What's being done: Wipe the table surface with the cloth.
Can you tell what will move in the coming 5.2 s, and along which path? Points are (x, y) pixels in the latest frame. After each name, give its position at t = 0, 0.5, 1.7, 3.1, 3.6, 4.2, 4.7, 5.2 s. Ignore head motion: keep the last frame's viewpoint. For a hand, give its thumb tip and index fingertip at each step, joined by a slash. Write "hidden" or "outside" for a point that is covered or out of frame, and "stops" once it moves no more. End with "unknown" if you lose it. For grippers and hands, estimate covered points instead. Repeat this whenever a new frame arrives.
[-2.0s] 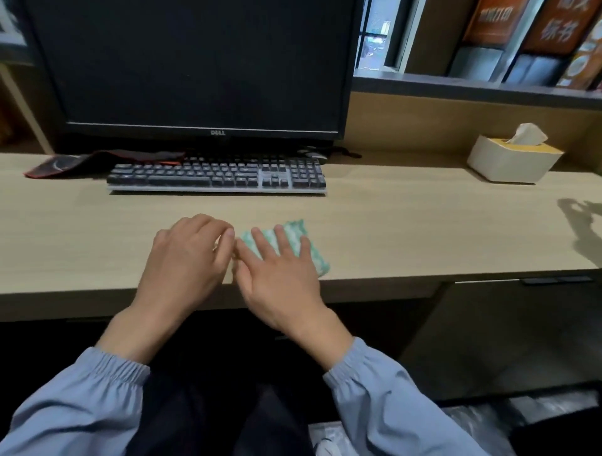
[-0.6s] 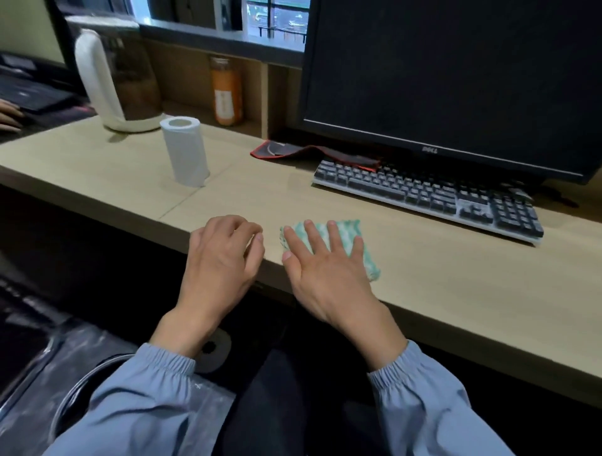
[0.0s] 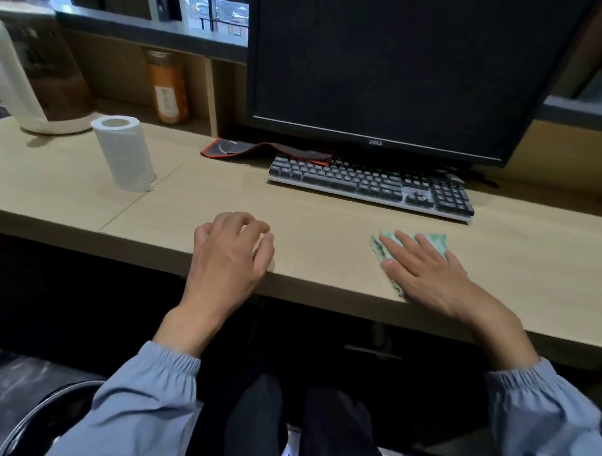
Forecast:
green and white cloth: (412, 259) (344, 220) (394, 224) (222, 165) (213, 175) (165, 211) (218, 231) (356, 264)
left hand: (262, 239)/(261, 235) (254, 232)/(254, 229) (257, 223)/(257, 220) (129, 177)/(140, 183) (114, 185)/(129, 180) (102, 179)/(122, 174) (169, 192)/(184, 193) (262, 216)/(267, 217)
right hand: (389, 260)/(382, 234) (319, 225)/(315, 205) (376, 232)/(366, 210) (193, 166)/(200, 156) (178, 184)/(179, 169) (119, 231)/(115, 210) (189, 259)/(177, 229) (336, 290)/(322, 251)

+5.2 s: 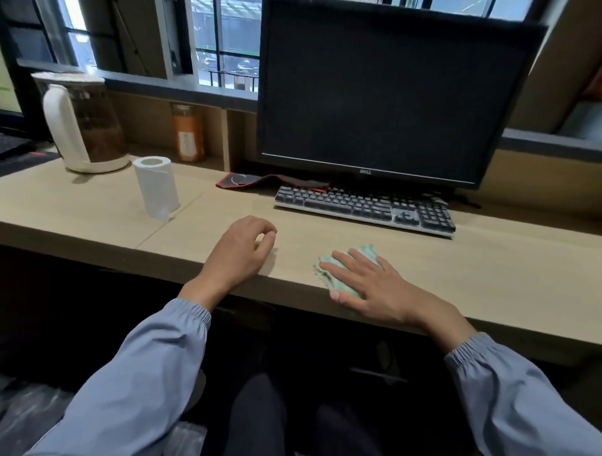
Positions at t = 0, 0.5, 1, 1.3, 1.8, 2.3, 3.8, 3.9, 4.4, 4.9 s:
green and white cloth: (350, 269) (267, 251) (190, 236) (259, 254) (199, 232) (357, 268) (480, 289) (527, 297) (504, 299) (526, 269)
left hand: (271, 233)/(274, 234) (194, 225)/(198, 226) (133, 245)/(142, 238) (155, 244)/(161, 239) (132, 259)/(147, 239) (256, 250)/(261, 245) (390, 265)/(383, 262) (399, 268)/(392, 265) (415, 267)/(402, 259) (418, 269)/(401, 257)
right hand: (334, 291)/(322, 260) (239, 273)/(231, 245) (158, 261)/(149, 233) (247, 282)/(233, 251) (162, 251)/(164, 231) (349, 277)/(333, 257) (455, 288)/(442, 264) (504, 294)/(490, 270) (480, 297)/(466, 272) (497, 263)/(489, 249)

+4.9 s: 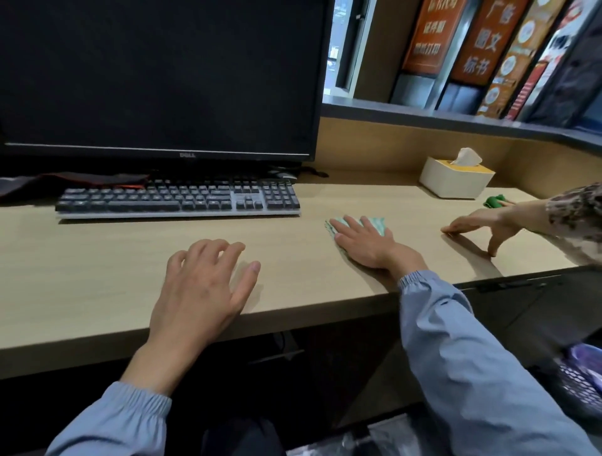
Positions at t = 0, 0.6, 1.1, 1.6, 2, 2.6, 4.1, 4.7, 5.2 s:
green and white cloth: (360, 232) (342, 206) (359, 245) (328, 188) (351, 232) (322, 190) (293, 244) (256, 239) (227, 241)
left hand: (250, 267)/(237, 254) (255, 268)/(237, 251) (259, 269)/(240, 260) (257, 267)/(236, 262) (257, 272)/(235, 263) (256, 268)/(233, 267) (248, 266)/(234, 270) (128, 265)/(114, 262) (68, 264)/(63, 256)
right hand: (337, 233)/(331, 219) (326, 207)/(322, 196) (346, 252)/(335, 233) (314, 191)/(314, 184) (342, 243)/(329, 224) (307, 194)/(304, 185) (280, 256)/(262, 237) (254, 259)/(233, 243) (229, 258)/(205, 242)

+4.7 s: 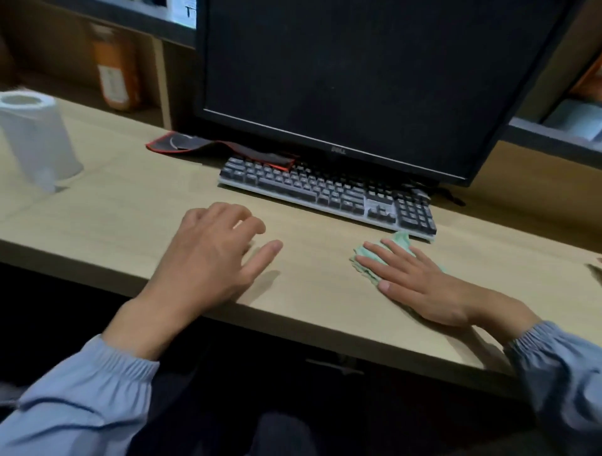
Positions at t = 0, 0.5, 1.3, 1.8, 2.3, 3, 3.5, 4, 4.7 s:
green and white cloth: (388, 259) (358, 250) (380, 252) (260, 210) (339, 238) (170, 191) (179, 193) (147, 157) (130, 182)
left hand: (274, 247)/(257, 238) (228, 229)/(220, 219) (225, 224)/(215, 211) (222, 226)/(213, 212) (219, 225)/(217, 210) (94, 185)/(94, 186) (75, 176)/(83, 185) (65, 170)/(73, 183) (26, 160)/(63, 178)
right hand: (382, 280)/(361, 253) (355, 269)/(335, 243) (372, 268)/(355, 240) (239, 228)/(224, 205) (339, 255)/(321, 231) (153, 210)/(136, 189) (156, 202)/(146, 182) (115, 162)/(119, 150) (94, 190)/(91, 173)

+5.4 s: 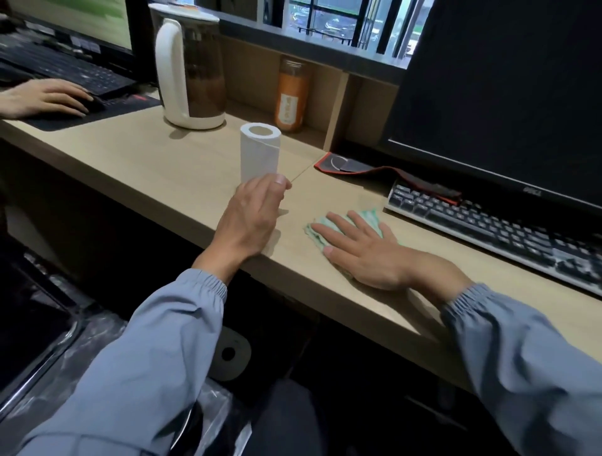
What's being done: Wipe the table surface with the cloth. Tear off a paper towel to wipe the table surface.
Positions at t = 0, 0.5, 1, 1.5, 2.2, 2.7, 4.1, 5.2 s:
green and white cloth: (346, 233) (460, 298) (550, 351) outside outside outside outside hidden
white paper towel roll: (260, 157) (260, 157) (260, 157) (260, 157) (260, 157) (260, 157) (260, 157) (274, 156)
left hand: (275, 178)/(289, 193) (308, 202)/(307, 212) (467, 269)/(453, 271) (595, 344)/(553, 331) outside outside (340, 200)/(339, 196) (263, 155)/(277, 133)
right hand: (326, 244)/(314, 221) (424, 301)/(408, 267) (477, 349)/(460, 303) (597, 394)/(578, 348) outside outside (392, 210)/(384, 219) (311, 175)/(319, 166)

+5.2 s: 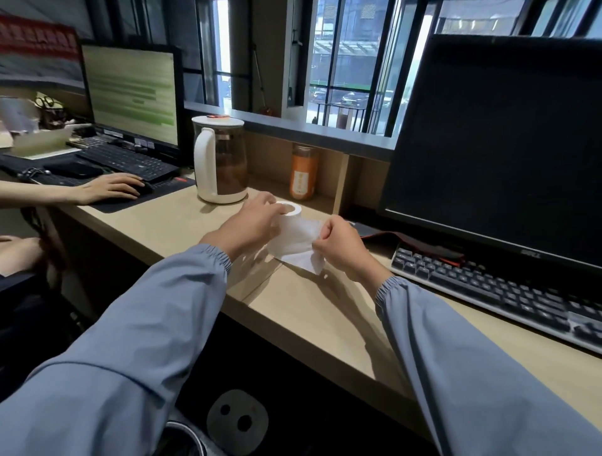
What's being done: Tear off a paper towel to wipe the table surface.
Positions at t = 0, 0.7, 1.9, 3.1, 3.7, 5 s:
white paper towel sheet: (305, 244) (297, 241) (297, 269) (315, 236) (324, 239) (301, 256)
left hand: (274, 228)/(286, 209) (279, 230)/(291, 206) (273, 264)/(281, 261) (272, 260)/(279, 261) (274, 261)/(281, 263) (264, 254)/(276, 256)
right hand: (316, 243)/(322, 236) (300, 240)/(308, 260) (291, 292)/(284, 277) (303, 247)/(311, 235) (312, 251)/(324, 238) (283, 273)/(295, 254)

